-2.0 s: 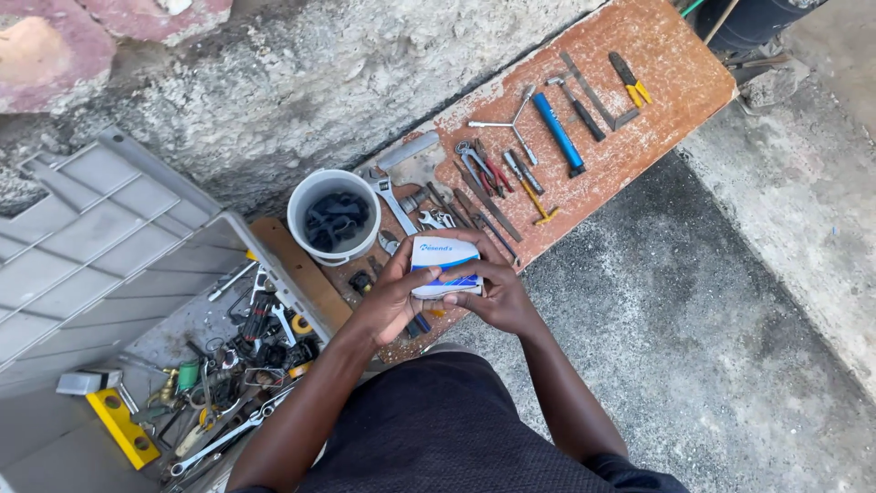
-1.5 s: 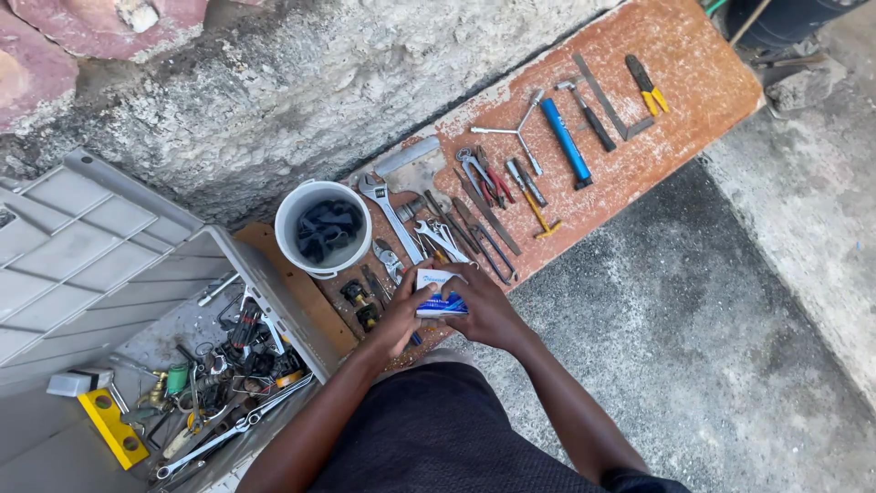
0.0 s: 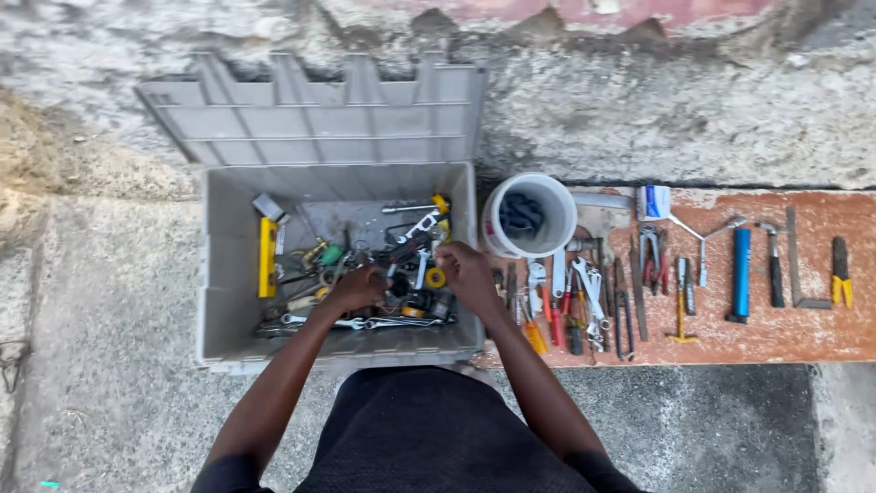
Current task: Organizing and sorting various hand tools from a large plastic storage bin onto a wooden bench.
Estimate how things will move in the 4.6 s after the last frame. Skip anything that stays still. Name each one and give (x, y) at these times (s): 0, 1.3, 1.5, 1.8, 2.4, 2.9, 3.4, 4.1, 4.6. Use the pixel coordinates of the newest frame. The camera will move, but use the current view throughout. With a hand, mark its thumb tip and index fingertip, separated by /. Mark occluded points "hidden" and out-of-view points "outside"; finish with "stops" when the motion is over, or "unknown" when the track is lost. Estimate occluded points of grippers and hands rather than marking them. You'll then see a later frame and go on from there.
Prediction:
set of thin red-tipped metal bits: (404, 252) (464, 297) (516, 310) (565, 320) (608, 288) (603, 287) stops
left hand: (383, 287)/(383, 273) (455, 293)/(456, 265) (513, 318)/(510, 285) (557, 330)/(559, 284) (521, 303)/(518, 298) (524, 313)/(522, 309) (350, 246)/(354, 246) (422, 263)/(417, 266) (427, 261)/(423, 269)
right hand: (439, 260)/(435, 249) (487, 303)/(486, 281) (502, 332)/(531, 294) (552, 330)/(573, 310) (602, 296)/(614, 285) (605, 306)/(616, 297) (539, 289)/(539, 283) (442, 297)/(442, 291) (444, 299)/(447, 294)

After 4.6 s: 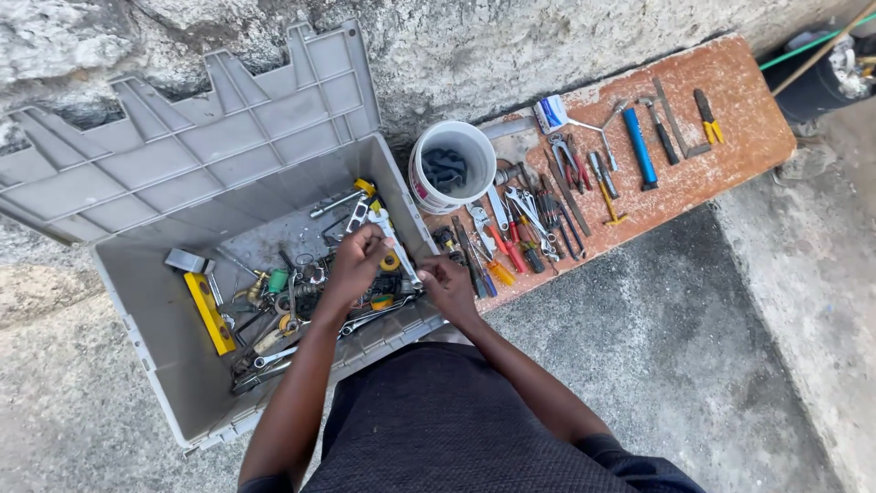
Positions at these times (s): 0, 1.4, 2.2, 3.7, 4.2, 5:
silver open-end wrench: (397, 246) (523, 215) stops
small off-white plastic piece: hidden hidden (363, 227) (467, 224) (474, 236) (459, 222)
left hand: (389, 241)/(388, 251) (398, 240)/(408, 252) (355, 222)/(363, 222) (449, 195)/(446, 198) (417, 229)/(430, 223) (369, 255)/(389, 253)
right hand: (418, 272)/(418, 266) (528, 247)/(526, 239) (407, 291)/(402, 287) (453, 261)/(458, 230) (457, 241)/(470, 232) (452, 221)/(461, 216)

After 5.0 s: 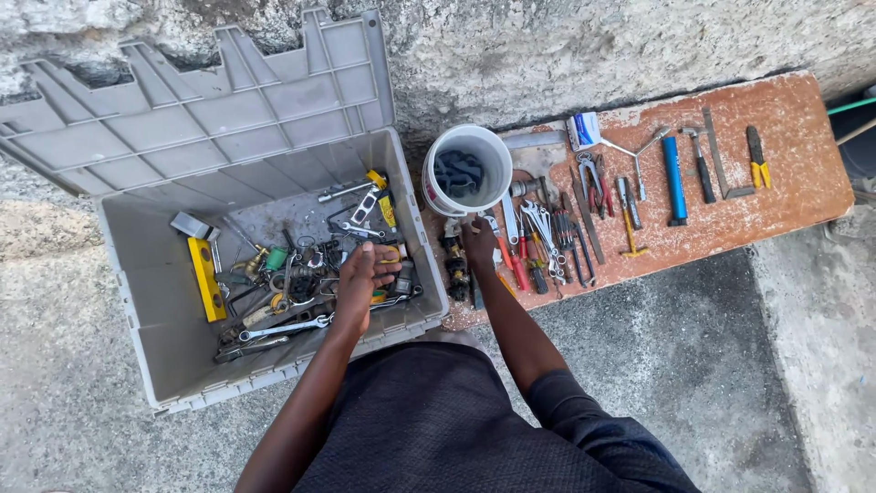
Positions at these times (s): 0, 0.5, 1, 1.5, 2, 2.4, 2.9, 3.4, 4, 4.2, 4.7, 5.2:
small off-white plastic piece: (472, 225) (452, 222) stops
white and yellow paper glasses: (364, 208) (364, 208) (370, 195) (372, 197) (371, 198) (374, 200) hidden hidden (334, 223) (378, 244) (524, 247) (553, 257)
left hand: (367, 247)/(389, 248) (351, 231)/(357, 229) (383, 214)/(372, 213) (375, 211)/(370, 212) (365, 212)/(357, 206) (375, 213)/(363, 207) (379, 193)/(369, 191) (388, 185)/(378, 193) (336, 208)/(331, 227) (374, 227)/(368, 236) (457, 224)/(472, 235) (530, 251)/(529, 247)
right hand: (465, 222)/(476, 218) (463, 245)/(461, 240) (392, 299)/(398, 301) (395, 294)/(401, 300) (392, 295)/(402, 304) (395, 293)/(408, 305) (394, 294)/(405, 305) (390, 293)/(401, 303) (388, 284)/(384, 271) (387, 275)/(418, 229) (531, 266)/(530, 267) (561, 276)/(552, 287)

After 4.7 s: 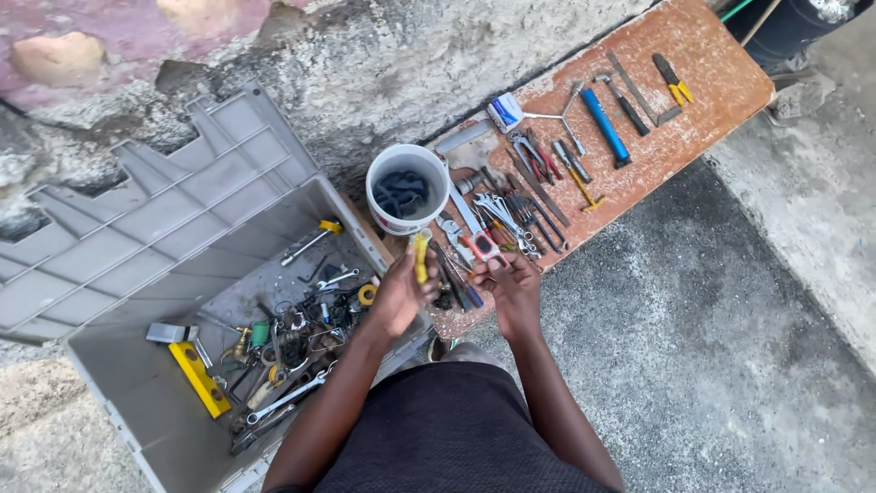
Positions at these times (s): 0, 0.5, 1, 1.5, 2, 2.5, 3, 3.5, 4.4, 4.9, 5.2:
white and yellow paper glasses: (479, 246) (506, 247) (505, 234) (545, 231) (557, 203) stops
green plastic cap: (259, 334) (259, 334) (259, 334) (259, 334) (259, 334) (259, 334) (259, 334) (248, 301) (238, 300) stops
left hand: (412, 248)/(431, 252) (491, 246)/(490, 243) (515, 230)/(499, 228) (491, 225)/(504, 227) (460, 248)/(465, 251) (375, 266)/(379, 265) (251, 331)/(247, 326) (256, 289)/(275, 308) (272, 307)/(262, 302) (281, 306)/(276, 312) (317, 278)/(329, 277)
right hand: (493, 261)/(492, 262) (522, 260)/(518, 273) (518, 247)/(515, 253) (559, 238)/(553, 241) (560, 211)/(567, 206) (528, 241)/(524, 231) (348, 329)/(346, 325) (350, 321)/(353, 320) (352, 331)/(356, 324) (349, 334)/(347, 327) (363, 302)/(354, 307)

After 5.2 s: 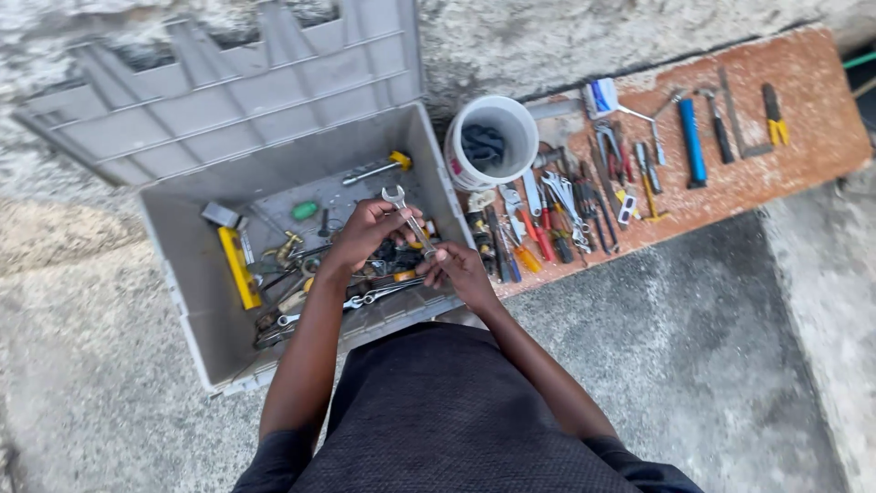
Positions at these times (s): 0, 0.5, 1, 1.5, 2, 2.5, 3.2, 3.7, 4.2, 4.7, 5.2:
short steel open-end spanner: (408, 218) (561, 236) (572, 214) hidden hidden hidden hidden hidden hidden hidden hidden
pink and white paper glasses: hidden hidden hidden hidden hidden hidden hidden (414, 226) (521, 245) (622, 251) (621, 235)
left hand: (410, 212)/(418, 214) (491, 272)/(492, 240) (490, 275)/(490, 253) (400, 262)/(404, 269) (326, 243)/(324, 241) (344, 227)/(340, 219) (341, 231)/(337, 216) (406, 219)/(408, 220) (506, 233)/(507, 222) (523, 238)/(526, 227) (515, 246)/(509, 243)
right hand: (440, 250)/(427, 251) (565, 244)/(555, 249) (572, 230)/(567, 236) (553, 231)/(546, 237) (417, 272)/(428, 281) (417, 263)/(428, 273) (413, 263)/(422, 270) (436, 247)/(433, 236) (520, 260)/(513, 269) (614, 269)/(611, 273) (621, 241)/(614, 251)

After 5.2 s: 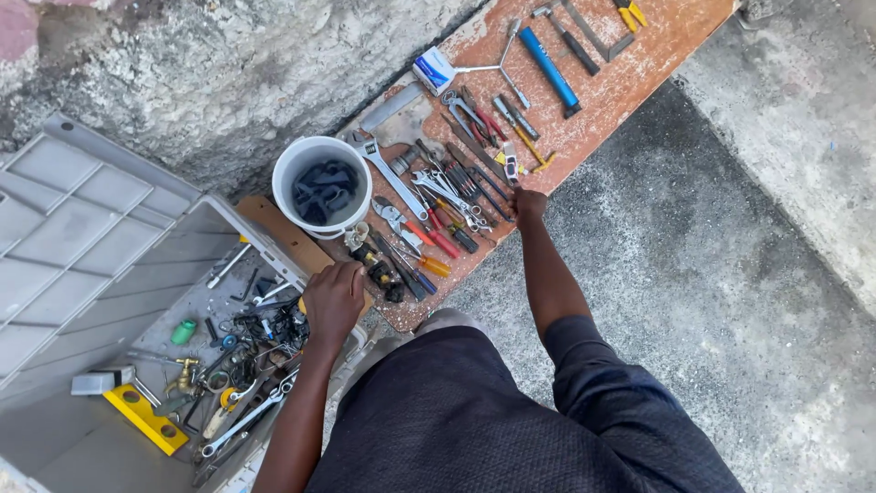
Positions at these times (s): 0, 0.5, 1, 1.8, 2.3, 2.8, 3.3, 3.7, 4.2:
small dark metal tool: hidden hidden hidden (248, 267) (215, 334) (319, 279) (465, 207) hidden hidden
left hand: (362, 266)/(359, 263) (252, 291)/(263, 302) (212, 320)/(216, 317) (260, 283)/(253, 268) (181, 319)/(183, 316) (287, 317)/(282, 293) (334, 326)/(323, 296) (332, 325)/(323, 296) (213, 291)/(220, 284)
right hand: (517, 183)/(514, 195) (390, 238)/(388, 240) (262, 354)/(264, 349) (258, 341)/(266, 339) (252, 341)/(246, 336) (329, 269)/(325, 276) (464, 207)/(459, 209) (461, 215)/(466, 207) (272, 341)/(281, 339)

